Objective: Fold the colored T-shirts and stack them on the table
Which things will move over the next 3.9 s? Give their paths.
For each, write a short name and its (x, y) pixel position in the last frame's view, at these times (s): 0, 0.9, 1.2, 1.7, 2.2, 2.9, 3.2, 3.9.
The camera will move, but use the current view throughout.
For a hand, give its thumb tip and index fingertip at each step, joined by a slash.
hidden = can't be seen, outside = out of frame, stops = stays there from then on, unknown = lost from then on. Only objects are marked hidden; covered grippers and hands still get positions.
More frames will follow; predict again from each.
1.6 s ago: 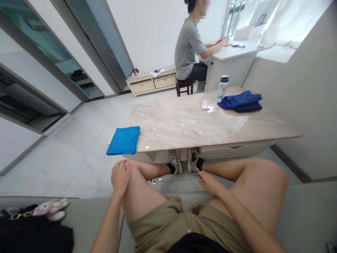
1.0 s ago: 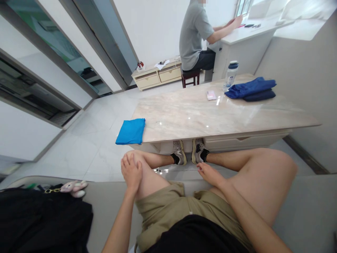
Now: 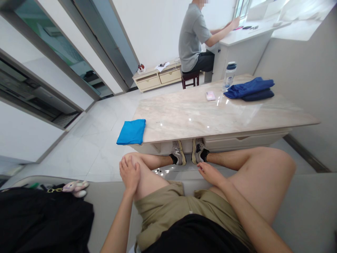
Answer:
bright blue T-shirt with white logos: (132, 132) (132, 132) (132, 132) (132, 132) (132, 132) (131, 129) (131, 130) (127, 98)
left hand: (135, 162)/(129, 156) (136, 163)/(130, 156) (136, 163)/(130, 156) (136, 163)/(130, 156) (134, 151)/(133, 147) (141, 137)/(137, 130) (135, 136)/(135, 133) (75, 39)/(82, 35)
right hand: (199, 169)/(196, 168) (200, 169)/(197, 168) (200, 169)/(197, 168) (200, 169)/(197, 169) (194, 173)/(191, 173) unknown

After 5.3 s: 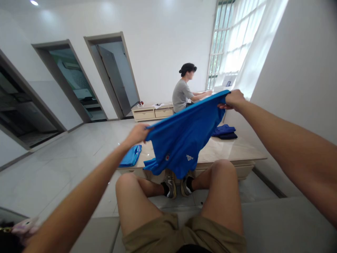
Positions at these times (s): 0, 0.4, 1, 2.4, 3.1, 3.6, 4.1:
bright blue T-shirt with white logos: (184, 137) (185, 133) (175, 153) (172, 154) (177, 159) stops
left hand: (156, 129)/(153, 136) (184, 142)/(187, 146) (190, 176)/(190, 180) (163, 153)/(156, 150) (166, 151)/(162, 149) (165, 149)/(162, 149) (161, 148)/(159, 149)
right hand: (226, 93)/(224, 103) (168, 93)/(166, 94) (170, 154)/(167, 151) (184, 153)/(187, 148) (190, 148)/(192, 148) (198, 148)/(200, 146) (195, 143)/(196, 144)

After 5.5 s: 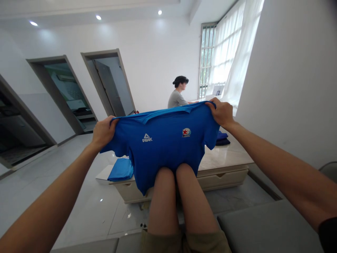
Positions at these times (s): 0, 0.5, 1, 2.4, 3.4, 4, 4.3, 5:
bright blue T-shirt with white logos: (165, 145) (166, 155) (173, 163) (172, 159) (172, 159) (172, 159) (172, 159) (173, 163)
left hand: (117, 119)/(117, 121) (124, 136)/(121, 140) (139, 162)/(139, 165) (161, 164)/(159, 159) (161, 160)/(159, 156) (157, 165)/(157, 161) (146, 187)/(144, 186) (153, 186)/(149, 194)
right hand: (206, 102)/(209, 103) (201, 122)/(204, 121) (206, 146)/(206, 146) (192, 164)/(193, 159) (182, 157)/(183, 152) (188, 162)/(187, 157) (212, 179)/(209, 177) (205, 183)/(206, 188)

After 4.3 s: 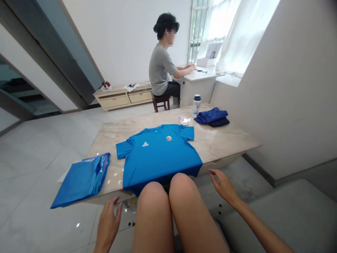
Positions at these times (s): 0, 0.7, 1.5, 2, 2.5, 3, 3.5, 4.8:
bright blue T-shirt with white logos: (159, 155) (161, 159) (163, 158) (161, 156) (164, 160) (162, 157) stops
left hand: (123, 201)/(121, 196) (133, 200)/(130, 207) (122, 152)/(118, 156) (120, 152)/(117, 153) unknown
right hand: (212, 174)/(207, 170) (203, 180)/(203, 183) (193, 134)/(196, 136) (195, 134)/(198, 135) (198, 133)/(200, 131) (180, 137)/(179, 136) (175, 149)/(173, 142) (178, 156)/(174, 148)

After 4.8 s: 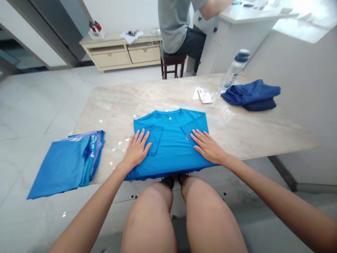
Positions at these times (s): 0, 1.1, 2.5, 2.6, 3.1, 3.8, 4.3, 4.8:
bright blue T-shirt with white logos: (172, 143) (172, 153) (167, 146) (167, 147) (167, 148) (165, 133) stops
left hand: (152, 145)/(151, 133) (138, 135)/(134, 135) (124, 138)/(126, 140) (126, 162)/(129, 165) (145, 151)/(141, 140) (135, 132)/(130, 128) (128, 145)/(127, 149) (128, 144)/(123, 148)
right hand: (194, 147)/(189, 136) (200, 122)/(200, 120) (211, 123)/(205, 125) (216, 146)/(209, 148) (189, 151)/(185, 139) (200, 119)/(200, 119) (204, 125)/(207, 128) (202, 128)/(205, 131)

